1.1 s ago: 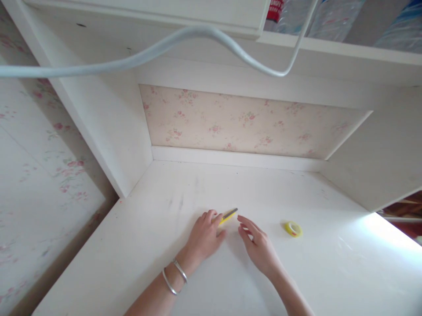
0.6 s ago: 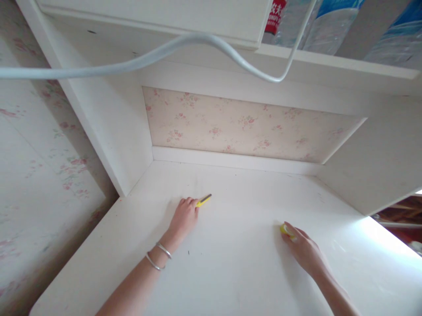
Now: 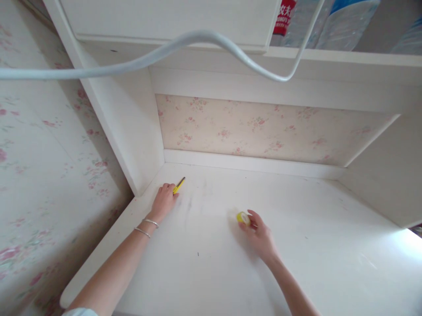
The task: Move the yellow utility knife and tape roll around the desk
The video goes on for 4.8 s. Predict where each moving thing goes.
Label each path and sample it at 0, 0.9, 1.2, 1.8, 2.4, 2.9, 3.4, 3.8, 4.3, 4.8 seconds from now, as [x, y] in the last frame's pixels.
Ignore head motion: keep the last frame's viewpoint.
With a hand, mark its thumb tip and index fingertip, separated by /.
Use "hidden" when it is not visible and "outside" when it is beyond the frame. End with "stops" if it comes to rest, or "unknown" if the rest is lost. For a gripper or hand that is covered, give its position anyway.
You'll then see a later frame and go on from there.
yellow utility knife: [177, 187] [187, 181] [187, 181] [187, 181] [186, 183] [184, 183] [186, 172] stops
yellow tape roll: [244, 218] [193, 191] [183, 190] [179, 176] [183, 177] [182, 176] [182, 170] [185, 167] stops
yellow tape roll: [243, 221] [191, 196] [182, 195] [182, 196] [182, 196] [177, 195] [179, 185] [184, 179] stops
left hand: [177, 194]/[177, 188] [196, 201]/[194, 191] [185, 197]/[181, 191] [178, 178]/[177, 179] [181, 194]/[183, 178] [179, 192]/[182, 178] [182, 182]/[183, 171] [185, 178]/[189, 170] [223, 209]/[226, 212] [228, 220]/[231, 220]
right hand: [243, 222]/[246, 211] [217, 214]/[212, 209] [216, 213]/[210, 213] [216, 210]/[209, 212] [215, 212]/[208, 213] [213, 213]/[207, 214] [212, 212]/[207, 215] [212, 213]/[207, 215] [222, 207]/[213, 221] [215, 216]/[217, 226]

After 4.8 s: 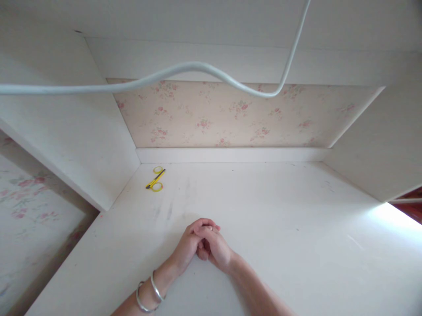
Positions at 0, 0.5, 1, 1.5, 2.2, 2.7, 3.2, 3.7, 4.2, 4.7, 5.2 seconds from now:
left hand: [210, 230]/[215, 228] [213, 232]/[219, 236] [214, 229]/[219, 239] stops
right hand: [195, 227]/[198, 238] [196, 229]/[202, 253] [194, 233]/[201, 256] [193, 233]/[201, 258] [193, 236]/[200, 254] [194, 239]/[198, 253] [193, 237]/[200, 257] stops

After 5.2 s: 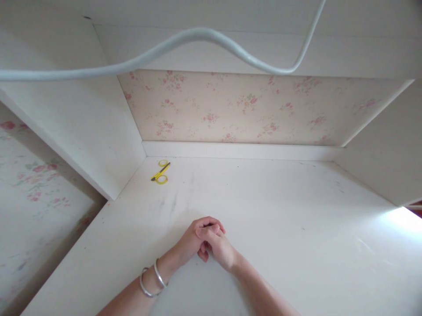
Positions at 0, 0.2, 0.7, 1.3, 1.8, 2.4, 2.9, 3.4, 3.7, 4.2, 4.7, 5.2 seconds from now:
yellow utility knife: [161, 172] [161, 172] [161, 172] [161, 172] [161, 172] [164, 168] [188, 187] [209, 219] [212, 218] [209, 233] stops
yellow tape roll: [164, 162] [164, 162] [164, 162] [164, 162] [164, 162] [164, 163] [185, 182] [201, 216] [204, 218] [201, 214] [219, 224] [222, 227]
yellow tape roll: [162, 179] [162, 179] [162, 179] [162, 179] [163, 180] [163, 180] [190, 202] [218, 237] [224, 242] [223, 230] stops
left hand: [219, 225]/[222, 234] [219, 226]/[222, 234] [219, 226]/[222, 234] [219, 225]/[222, 234] [172, 184]/[177, 178] [166, 177]/[167, 166] [187, 198]/[189, 187] [210, 237]/[208, 218] [216, 238]/[211, 217] [196, 221]/[203, 204] [218, 230]/[216, 210] [206, 229]/[209, 210]
right hand: [197, 229]/[203, 249] [197, 229]/[202, 247] [197, 231]/[203, 248] [196, 228]/[203, 249] [191, 233]/[197, 247] [190, 232]/[194, 244] [192, 227]/[195, 240] [234, 261]/[225, 260] [234, 256]/[223, 257] [230, 231]/[227, 229] [233, 214]/[231, 216] [225, 238]/[221, 216]

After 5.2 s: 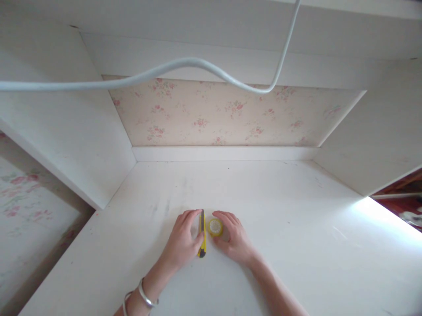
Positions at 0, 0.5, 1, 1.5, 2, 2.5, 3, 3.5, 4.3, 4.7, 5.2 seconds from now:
yellow utility knife: [202, 234] [202, 235] [202, 235] [202, 235] [202, 235] [202, 235] [202, 232] [202, 229] [269, 218] [273, 227] [273, 227]
yellow tape roll: [215, 226] [216, 225] [218, 227] [218, 226] [216, 228] [220, 225] [284, 214] [287, 220] stops
yellow tape roll: [215, 229] [216, 229] [217, 230] [217, 230] [216, 231] [219, 228] [283, 217] [285, 223] stops
left hand: [200, 231]/[202, 212] [193, 226]/[197, 215] [195, 226]/[198, 216] [194, 225]/[198, 220] [195, 224]/[197, 229] [195, 223]/[198, 228] [207, 231]/[198, 241] [205, 235]/[198, 241] [281, 230]/[272, 230] [261, 233]/[249, 243] [209, 221]/[211, 227]
right hand: [219, 237]/[214, 216] [214, 235]/[215, 216] [216, 237]/[215, 216] [218, 237]/[215, 216] [217, 239]/[214, 216] [218, 234]/[219, 215] [280, 217]/[287, 207] [284, 224]/[293, 211] [320, 233]/[312, 230] [319, 238]/[312, 235] [202, 215]/[202, 237]

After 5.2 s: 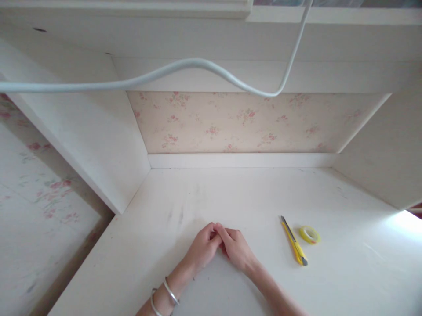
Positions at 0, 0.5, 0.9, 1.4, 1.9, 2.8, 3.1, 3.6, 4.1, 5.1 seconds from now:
left hand: [225, 229]/[227, 236] [229, 235]/[236, 249] [229, 237]/[238, 247] [229, 237]/[235, 250] stops
right hand: [218, 223]/[218, 246] [220, 229]/[227, 250] [221, 229]/[224, 252] stops

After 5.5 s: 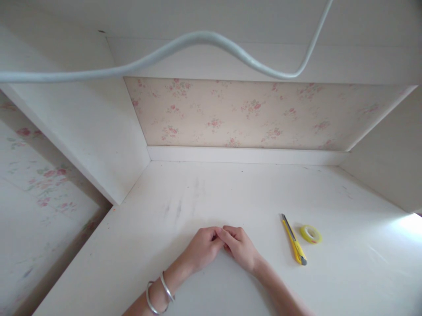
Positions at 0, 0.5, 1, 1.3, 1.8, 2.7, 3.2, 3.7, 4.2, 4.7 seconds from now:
yellow utility knife: [293, 240] [293, 240] [293, 240] [244, 225] [204, 209] [167, 190] [162, 190] [162, 190] [164, 188] [164, 177]
yellow tape roll: [311, 233] [311, 233] [308, 231] [257, 226] [213, 217] [164, 200] [156, 178] [161, 178] [166, 178] [162, 172]
yellow tape roll: [309, 236] [309, 236] [306, 235] [255, 231] [212, 222] [164, 205] [162, 200] [162, 200] [163, 201] [160, 190]
left hand: [226, 233]/[232, 246] [229, 234]/[220, 248] [231, 247]/[230, 242] [233, 260]/[234, 230] [205, 228]/[212, 212] [170, 205]/[172, 195] [162, 183]/[157, 177] unknown
right hand: [218, 227]/[225, 246] [246, 228]/[243, 228] [312, 243]/[306, 226] [254, 233]/[252, 221] [218, 231]/[212, 209] [226, 228]/[220, 211] [223, 219]/[221, 211] stops

